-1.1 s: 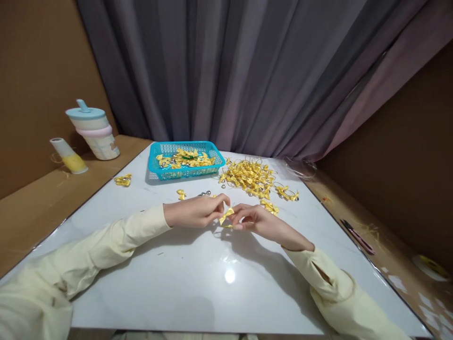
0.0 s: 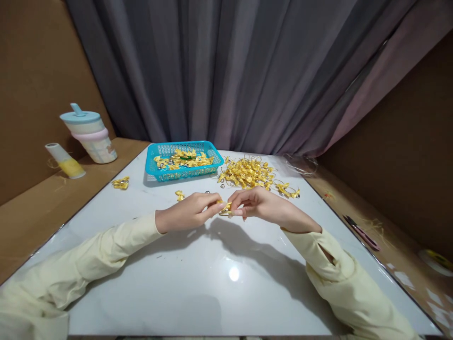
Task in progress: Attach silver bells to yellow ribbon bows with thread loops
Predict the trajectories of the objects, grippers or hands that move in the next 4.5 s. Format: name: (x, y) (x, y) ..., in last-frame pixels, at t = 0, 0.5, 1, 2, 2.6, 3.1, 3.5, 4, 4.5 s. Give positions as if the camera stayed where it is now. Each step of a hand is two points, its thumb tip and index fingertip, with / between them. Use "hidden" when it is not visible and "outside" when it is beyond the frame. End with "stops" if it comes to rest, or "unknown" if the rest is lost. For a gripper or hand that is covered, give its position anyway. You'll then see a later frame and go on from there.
yellow ribbon bow with silver bell: (226, 208) (224, 211) (219, 220) hidden hidden hidden hidden hidden hidden
thin elastic loop: (226, 213) (228, 215) (229, 213) (230, 224) (231, 223) (231, 224) (230, 222) stops
left hand: (225, 205)/(214, 216) (222, 208)/(214, 217) (219, 217)/(211, 223) (231, 223)/(228, 233) (231, 221)/(228, 231) (231, 224)/(226, 232) (232, 218)/(227, 232) (230, 220)/(224, 233) (229, 216)/(224, 228)
right hand: (231, 213)/(232, 217) (229, 211)/(231, 215) (236, 211)/(238, 217) (234, 222)/(234, 231) (235, 222)/(234, 228) (236, 227)/(232, 228) (235, 221)/(234, 227) (234, 227)/(232, 227) (232, 219)/(229, 224)

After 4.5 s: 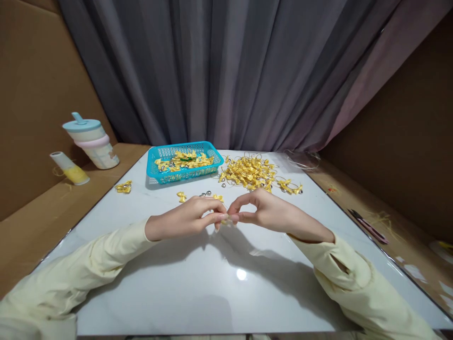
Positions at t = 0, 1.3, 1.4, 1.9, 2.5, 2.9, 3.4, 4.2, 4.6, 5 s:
yellow ribbon bow with silver bell: hidden (217, 216) (214, 215) (221, 211) (220, 195) (219, 220) (224, 237) (219, 217) stops
thin elastic loop: (229, 220) (225, 217) (226, 219) (220, 221) (212, 236) (228, 217) (224, 222) (219, 224) stops
left hand: (228, 215)/(224, 227) (219, 219)/(209, 217) (219, 221)/(209, 220) (220, 214)/(217, 220) (216, 198)/(214, 202) (215, 222)/(210, 228) (221, 240)/(217, 243) (216, 219)/(214, 227) stops
right hand: (232, 218)/(229, 222) (233, 218)/(232, 221) (233, 218)/(232, 222) (231, 220)/(226, 226) (219, 229)/(220, 232) (238, 214)/(237, 216) (230, 213)/(228, 213) (227, 222)/(224, 231) (232, 220)/(224, 227) (228, 216)/(224, 224)

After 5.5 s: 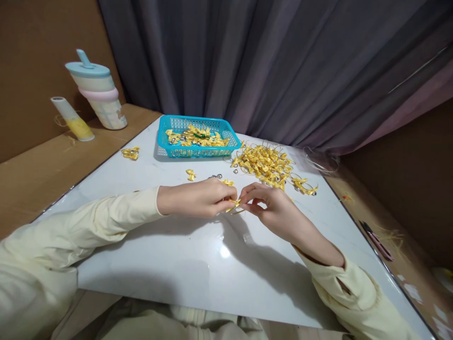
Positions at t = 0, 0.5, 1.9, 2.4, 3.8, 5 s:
yellow ribbon bow with silver bell: (235, 205) (239, 198) (237, 207) (237, 208) (240, 214) (235, 205)
thin elastic loop: (236, 210) (245, 204) (239, 212) (237, 214) (241, 223) (237, 210)
left hand: (233, 204)/(230, 211) (243, 205)/(234, 207) (238, 209)/(233, 216) (238, 211)/(233, 217) (237, 215)/(231, 222) (235, 205)/(228, 213)
right hand: (246, 204)/(240, 210) (249, 201)/(246, 206) (245, 210)/(245, 197) (244, 213)/(242, 198) (236, 203)/(233, 205) (284, 172)/(280, 147)

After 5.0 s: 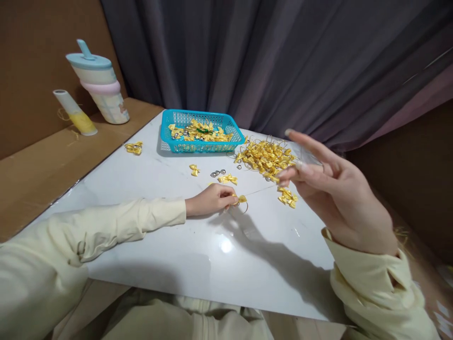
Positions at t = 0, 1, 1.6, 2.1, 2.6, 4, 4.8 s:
yellow ribbon bow with silver bell: (240, 200) (236, 180) (247, 197) (249, 199) stops
thin elastic loop: (242, 205) (239, 184) (253, 204) stops
sewing needle with thread: (276, 184) (243, 221) (257, 212) stops
left hand: (240, 200)/(233, 208) (238, 180)/(233, 187) (247, 196)/(241, 206) (246, 199)/(242, 208) stops
right hand: (294, 166)/(290, 140) (249, 230)/(245, 236) (260, 212)/(258, 220) (258, 213)/(257, 222) (257, 214)/(258, 223) (258, 211)/(258, 221) (257, 212)/(255, 221)

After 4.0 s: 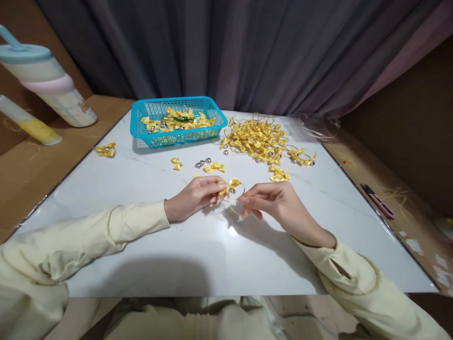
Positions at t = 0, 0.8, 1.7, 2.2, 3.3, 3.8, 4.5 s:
yellow ribbon bow with silver bell: (231, 186) (231, 188) (229, 188) (230, 194) (231, 201) stops
thin elastic loop: (237, 191) (237, 193) (235, 190) (233, 203) (233, 209) stops
left hand: (228, 186)/(225, 196) (230, 187)/(225, 196) (228, 185)/(223, 195) (229, 191)/(224, 201) (228, 198)/(224, 207) stops
right hand: (238, 198)/(241, 208) (239, 199)/(239, 209) (237, 196)/(237, 205) (237, 199)/(240, 211) (240, 208)/(241, 216) (235, 205)/(241, 213) (232, 203)/(241, 211)

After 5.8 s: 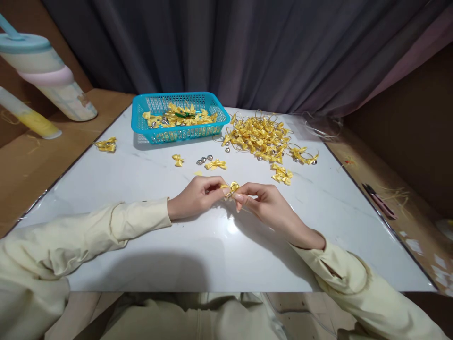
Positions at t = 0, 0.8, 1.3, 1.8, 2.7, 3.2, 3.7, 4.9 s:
sewing needle with thread: hidden hidden hidden hidden (286, 160) (290, 139) (292, 126) hidden
left hand: (229, 190)/(226, 199) (229, 194)/(226, 201) (226, 194)/(220, 203) (225, 194)/(218, 201) (227, 195)/(222, 204) (227, 195)/(222, 204) (227, 197)/(220, 205) (229, 199)/(221, 207)
right hand: (233, 194)/(237, 208) (235, 192)/(235, 196) (230, 190)/(227, 184) (233, 183)/(229, 180) (306, 140)/(336, 123) unknown

